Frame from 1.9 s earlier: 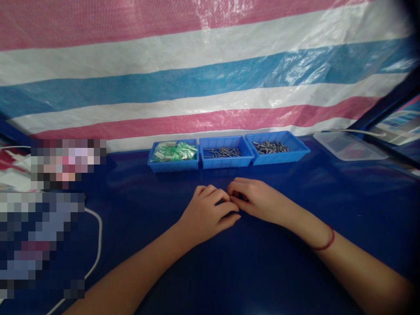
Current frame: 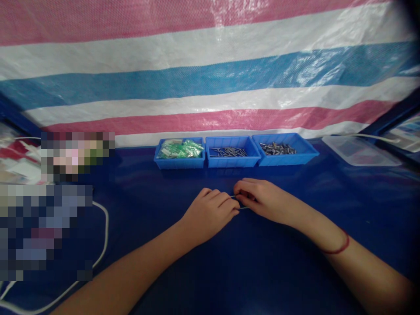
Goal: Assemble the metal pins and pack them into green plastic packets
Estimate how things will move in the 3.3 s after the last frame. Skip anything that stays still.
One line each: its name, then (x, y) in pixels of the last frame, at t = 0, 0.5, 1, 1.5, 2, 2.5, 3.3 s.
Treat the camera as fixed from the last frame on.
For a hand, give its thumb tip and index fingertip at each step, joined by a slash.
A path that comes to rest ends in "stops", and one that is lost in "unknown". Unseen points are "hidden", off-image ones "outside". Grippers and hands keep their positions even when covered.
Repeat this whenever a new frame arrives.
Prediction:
single metal pin: (234, 196) (229, 187) (227, 186) (223, 181) hidden hidden hidden
single metal pin: (243, 208) (243, 208) (243, 208) (243, 208) (243, 208) (229, 195) (231, 185)
left hand: (238, 212)/(235, 210) (227, 194)/(230, 194) (228, 195)/(229, 195) (224, 192)/(219, 176) (226, 196)/(227, 192) (221, 191)/(222, 192) (223, 189)/(224, 190)
right hand: (240, 197)/(238, 201) (232, 190)/(229, 188) (232, 191)/(229, 193) (234, 188)/(228, 189) (280, 147)/(277, 150) (234, 201)/(235, 201) (229, 194)/(226, 194)

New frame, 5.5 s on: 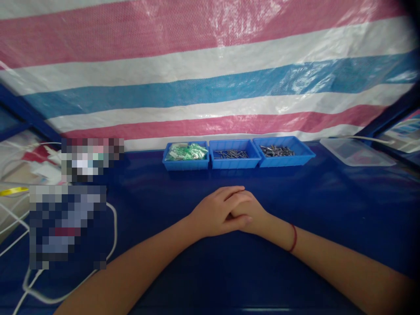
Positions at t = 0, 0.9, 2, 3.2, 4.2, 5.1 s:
blue plastic bin: (186, 156) (186, 156) (187, 179) (234, 182) (251, 185) (282, 170)
pile of green plastic packets: (187, 152) (187, 152) (189, 176) (225, 183) (223, 203) (231, 210)
left hand: (250, 222)/(252, 199) (192, 167)/(190, 161) (182, 171)/(183, 166) (219, 202)/(216, 173) (234, 227)/(226, 175) (216, 286)/(224, 215)

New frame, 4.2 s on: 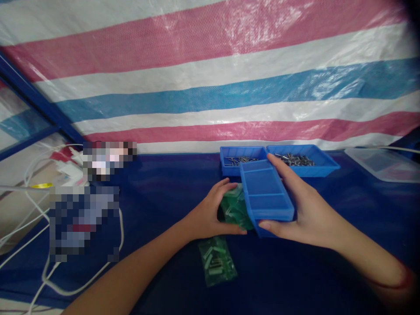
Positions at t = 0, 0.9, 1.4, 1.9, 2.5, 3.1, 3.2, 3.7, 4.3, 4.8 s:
blue plastic bin: (266, 196) (303, 182) (346, 170) (305, 172) (193, 141) (195, 159) stops
pile of green plastic packets: (234, 213) (243, 220) (257, 217) (275, 231) (275, 231) (275, 231) (275, 231) (266, 225) (274, 224) (274, 227)
left hand: (246, 240)/(238, 183) (224, 303)/(235, 225) (260, 278)/(264, 225) (256, 229)/(240, 191) (177, 168)/(178, 164) (181, 169)/(186, 166) (183, 169)/(187, 166) (206, 180)/(204, 165) (245, 227)/(248, 211) (253, 249)/(250, 212)
right hand: (258, 219)/(270, 156) (290, 205)/(315, 138) (318, 201)/(398, 116) (308, 198)/(363, 135) (265, 200)/(277, 155) (250, 221)/(242, 185) (249, 222)/(242, 186) (247, 237)/(235, 195) (262, 194)/(254, 191) (264, 179)/(259, 164)

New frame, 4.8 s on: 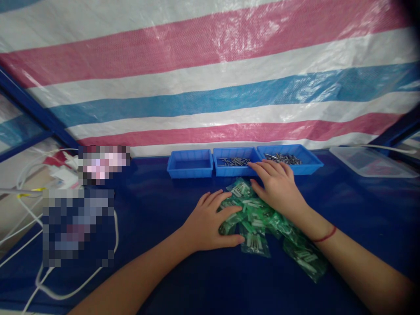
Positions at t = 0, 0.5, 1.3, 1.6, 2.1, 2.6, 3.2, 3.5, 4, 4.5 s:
blue plastic bin: (237, 161) (238, 163) (232, 183) (238, 183) (276, 181) (279, 182) (265, 188) (264, 189) (262, 194) (262, 192)
bunch of thin metal pins: (234, 162) (234, 162) (227, 184) (232, 186) (256, 187) (263, 188) (247, 201) (240, 202) hidden hidden
left hand: (244, 245)/(241, 210) (244, 243)/(242, 210) (226, 207)/(203, 171) (225, 212)/(203, 182) (247, 238)/(216, 177) (238, 229)/(236, 206) (240, 234)/(236, 195) (238, 233)/(243, 210) (238, 232)/(250, 218) (256, 245)/(258, 221)
right hand: (255, 178)/(250, 164) (254, 172)/(251, 169) (258, 193)/(255, 189) (257, 196)/(262, 158) (299, 179)/(277, 157) (296, 183)/(287, 152) (263, 207)/(272, 155) (259, 209)/(263, 162) (257, 224)/(259, 172) (259, 221)/(255, 172)

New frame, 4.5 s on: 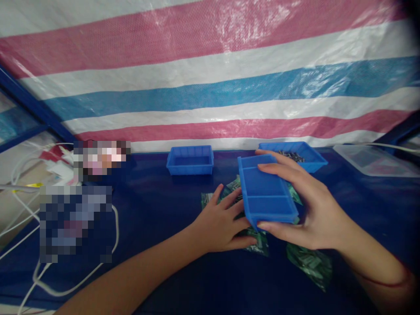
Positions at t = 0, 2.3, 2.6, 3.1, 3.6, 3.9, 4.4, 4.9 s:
blue plastic bin: (266, 191) (294, 178) (227, 92) (242, 148) (239, 154) stops
left hand: (257, 243)/(259, 220) (248, 205)/(248, 202) (214, 150)/(210, 147) (228, 158)/(228, 159) (228, 164)/(227, 164) (231, 167)/(231, 159) (206, 165)/(206, 164) (232, 191)/(231, 170)

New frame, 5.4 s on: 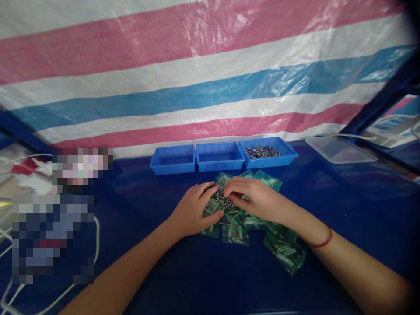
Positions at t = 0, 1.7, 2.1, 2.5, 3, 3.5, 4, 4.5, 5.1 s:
blue plastic bin: (267, 152) (283, 156) (263, 173) (248, 171) (242, 171) (246, 171) (257, 166) (280, 154) (273, 149)
bunch of thick metal pins: (262, 152) (283, 158) (256, 184) (240, 194) (237, 193) (240, 196) (243, 205) stops
left hand: (222, 213)/(219, 188) (233, 247)/(232, 197) (233, 246)/(232, 196) (233, 247)/(233, 197) (236, 240)/(244, 207) (234, 236)/(241, 208) stops
right hand: (232, 197)/(226, 202) (314, 135)/(321, 135) (279, 154)/(286, 148) (259, 168)/(265, 164) (255, 172)/(255, 165) (258, 171)/(258, 168) (264, 170)/(268, 165) (286, 160)/(298, 154) (297, 148)/(304, 149)

